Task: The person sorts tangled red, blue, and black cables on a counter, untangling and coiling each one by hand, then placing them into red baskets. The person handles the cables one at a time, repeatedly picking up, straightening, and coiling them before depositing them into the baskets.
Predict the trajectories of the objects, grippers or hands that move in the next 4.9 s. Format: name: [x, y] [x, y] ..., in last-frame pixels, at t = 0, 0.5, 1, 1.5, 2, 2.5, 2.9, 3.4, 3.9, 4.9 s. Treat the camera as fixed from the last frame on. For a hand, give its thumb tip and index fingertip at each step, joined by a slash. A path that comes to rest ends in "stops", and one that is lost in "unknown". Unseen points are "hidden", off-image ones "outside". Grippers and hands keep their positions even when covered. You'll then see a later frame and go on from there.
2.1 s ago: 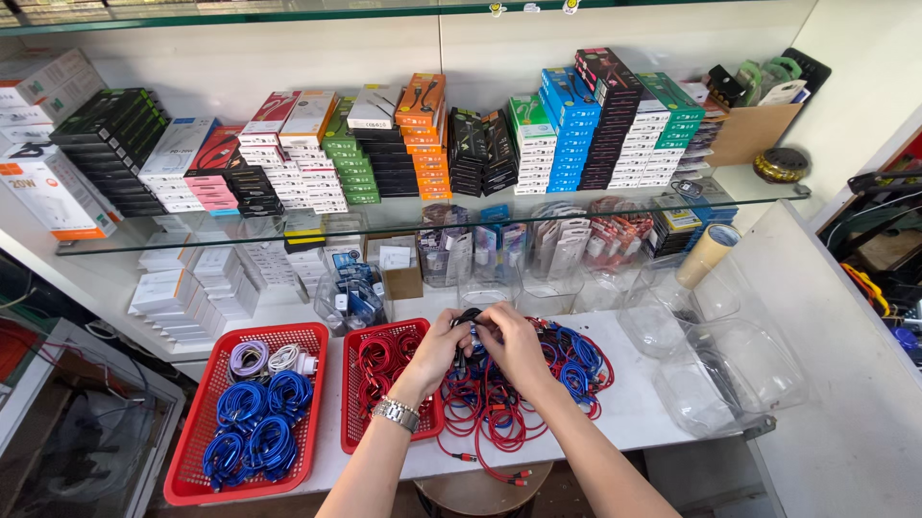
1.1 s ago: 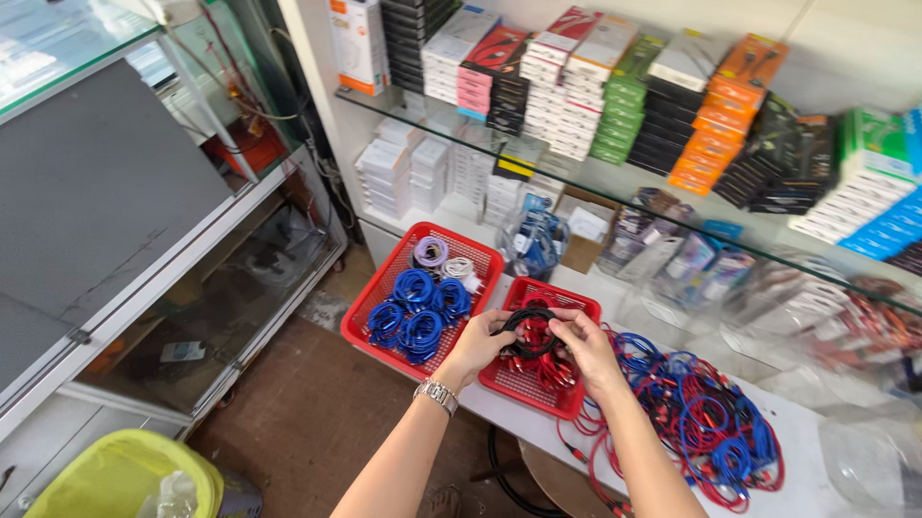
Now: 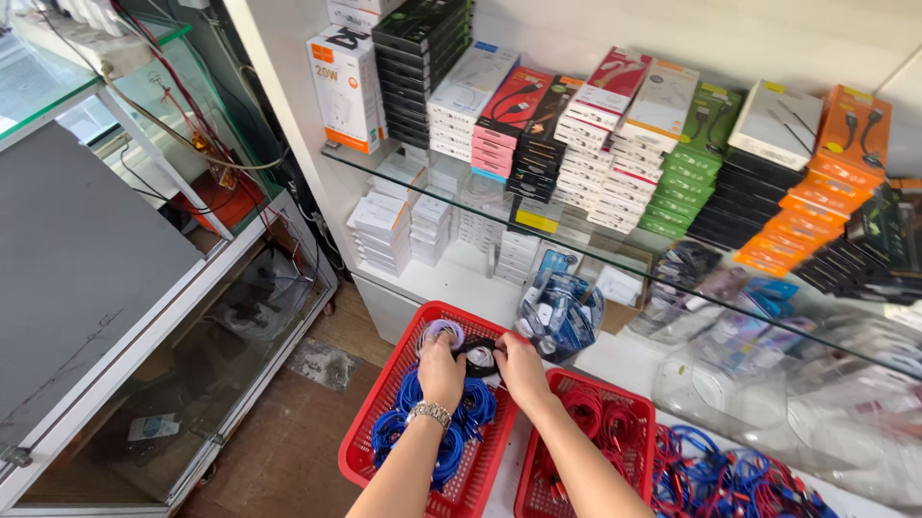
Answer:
red braided cable: [0, 0] [285, 191] [570, 381] outside outside outside outside outside outside [822, 498]
left hand: [462, 356]/[452, 341] [610, 419]/[610, 411] [710, 502]/[708, 494] outside [736, 503]/[747, 507] outside outside outside outside [863, 513]/outside
right hand: [495, 351]/[499, 344] [617, 412]/[611, 404] outside outside outside outside outside outside outside outside

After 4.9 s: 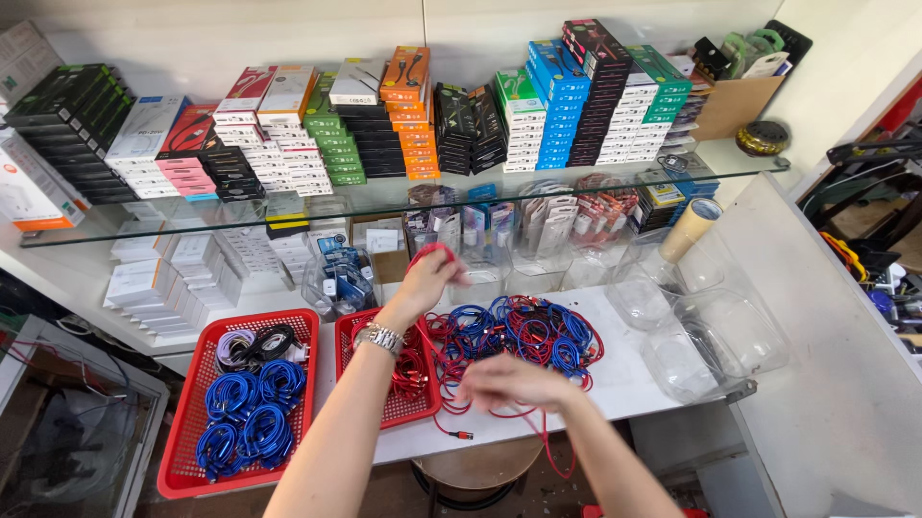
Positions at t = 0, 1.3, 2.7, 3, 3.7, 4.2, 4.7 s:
red braided cable: [432, 263] [407, 273] [466, 309] [475, 323] [476, 325] [449, 280] [487, 321]
left hand: [459, 260]/[465, 268] [408, 252]/[406, 255] [458, 289]/[475, 288] [464, 318]/[462, 339] [467, 312]/[465, 319] [467, 272]/[467, 265] [465, 291]/[481, 306]
right hand: [474, 378]/[470, 393] [586, 332]/[572, 331] [474, 369]/[457, 378] [515, 324]/[508, 333] [525, 330]/[515, 334] [472, 377]/[457, 376] [505, 333]/[502, 326]

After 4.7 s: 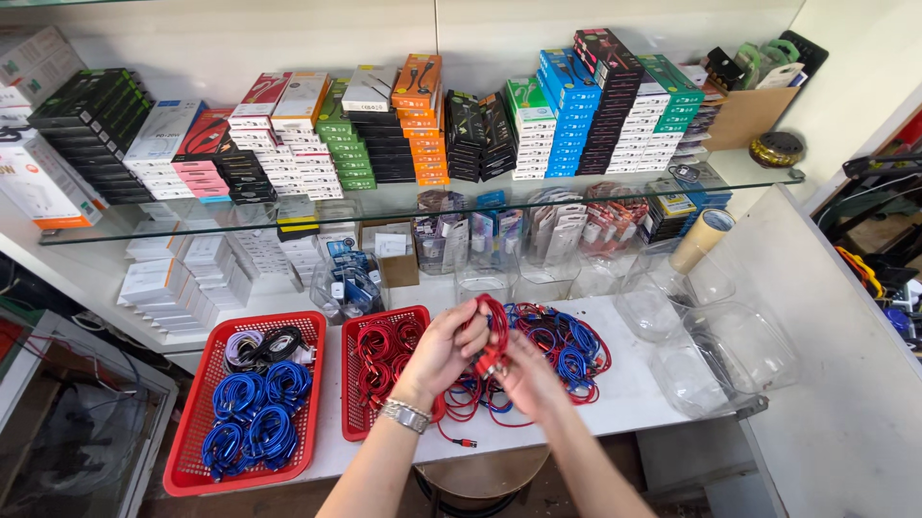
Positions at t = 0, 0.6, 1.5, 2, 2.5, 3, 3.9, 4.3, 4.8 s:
red braided cable: [491, 331] [456, 326] [462, 341] [471, 353] [468, 343] [427, 339] [371, 402] [381, 405] [381, 405]
left hand: [469, 301]/[485, 317] [462, 318]/[466, 326] [464, 318]/[470, 319] [472, 329]/[478, 347] [469, 347]/[470, 330] [423, 335]/[403, 323] [352, 382]/[358, 379] [383, 351]/[389, 349] [469, 337]/[474, 336]
right hand: [509, 343]/[507, 336] [472, 359]/[476, 353] [467, 391]/[470, 385] [464, 360]/[483, 304] [478, 332]/[474, 324] [439, 342]/[435, 332] [378, 405]/[368, 397] [394, 365]/[396, 366] [501, 378]/[504, 363]

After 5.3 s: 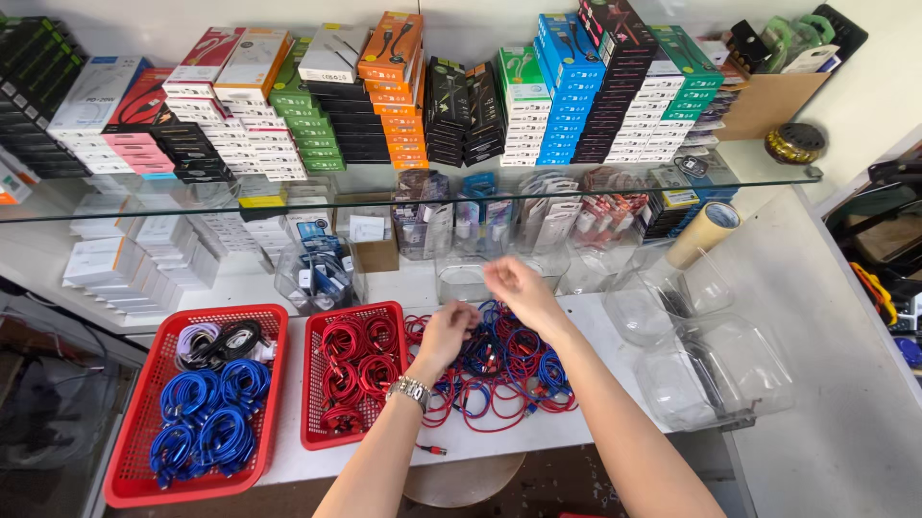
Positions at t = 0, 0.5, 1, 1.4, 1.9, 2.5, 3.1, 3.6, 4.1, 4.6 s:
black cable: [487, 319] [477, 350] [487, 289] [512, 301] [507, 326] [548, 289] [474, 304] [419, 296] [472, 320] [415, 302]
left hand: [467, 312]/[478, 314] [458, 351]/[453, 326] [428, 298]/[433, 293] [482, 356]/[467, 310] [440, 337]/[445, 327] [443, 340]/[443, 329] [453, 283]/[472, 299] [277, 245]/[304, 250] [458, 306]/[464, 328] [406, 268]/[427, 271]
right hand: [492, 282]/[492, 279] [487, 354]/[489, 341] [558, 293]/[550, 290] [543, 298]/[533, 309] [576, 343]/[564, 350] [637, 306]/[620, 308] [487, 301]/[468, 303] [587, 366]/[577, 383] [489, 319]/[482, 326] [428, 363]/[419, 389]

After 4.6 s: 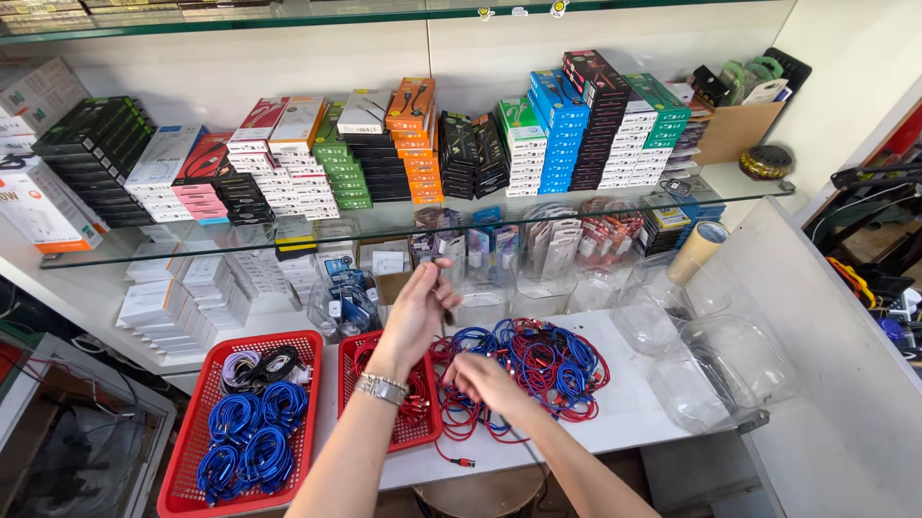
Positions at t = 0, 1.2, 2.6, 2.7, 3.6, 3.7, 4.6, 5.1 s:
black cable: [442, 299] [505, 314] [450, 309] [455, 316] [475, 307] [475, 300] [477, 314] [446, 315]
left hand: [435, 267]/[452, 269] [492, 300]/[496, 319] [413, 316]/[402, 330] [419, 310]/[410, 329] [459, 294]/[471, 312] [454, 284]/[468, 298] [471, 309]/[476, 324] [453, 294]/[454, 305]
right hand: [455, 356]/[448, 381] [524, 308]/[519, 315] [601, 337]/[598, 352] [608, 323]/[605, 336] [539, 294]/[532, 298] [517, 322]/[514, 325] [490, 331]/[504, 287] [447, 358]/[448, 351]

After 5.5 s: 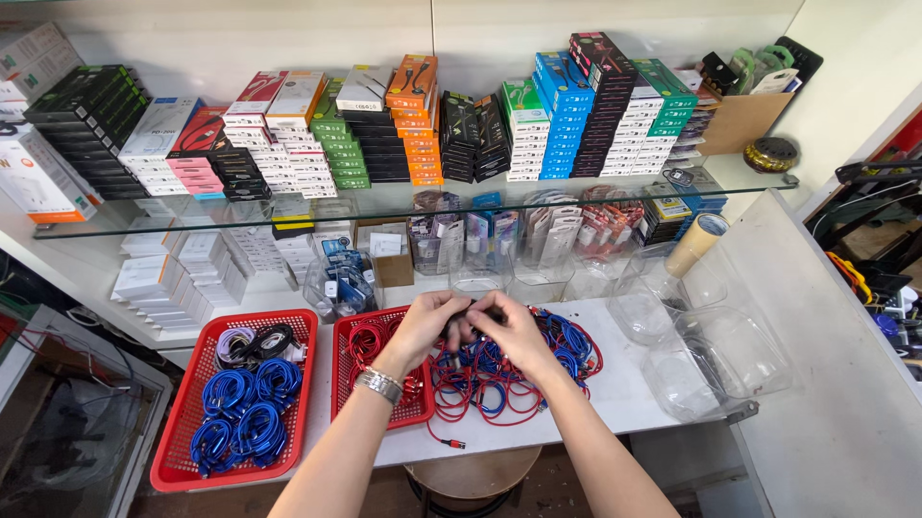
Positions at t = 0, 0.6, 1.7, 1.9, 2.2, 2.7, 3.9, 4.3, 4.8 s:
black cable: [473, 314] [462, 315] [285, 331] [281, 333] stops
blue braided cable: hidden hidden hidden hidden hidden hidden [528, 313] [538, 294] [528, 270]
left hand: [462, 297]/[472, 308] [452, 312]/[451, 305] [264, 336]/[257, 331] [260, 336]/[254, 329] [252, 323]/[238, 314] [387, 312]/[386, 308] [521, 331]/[510, 313] [524, 318]/[509, 302] [528, 310]/[499, 293]
right hand: [473, 314]/[474, 314] [465, 314]/[470, 305] [299, 323]/[302, 320] [290, 324]/[296, 320] [288, 309]/[294, 303] [412, 317]/[412, 315] [522, 297]/[518, 293] [539, 266]/[537, 264] [543, 228]/[543, 229]

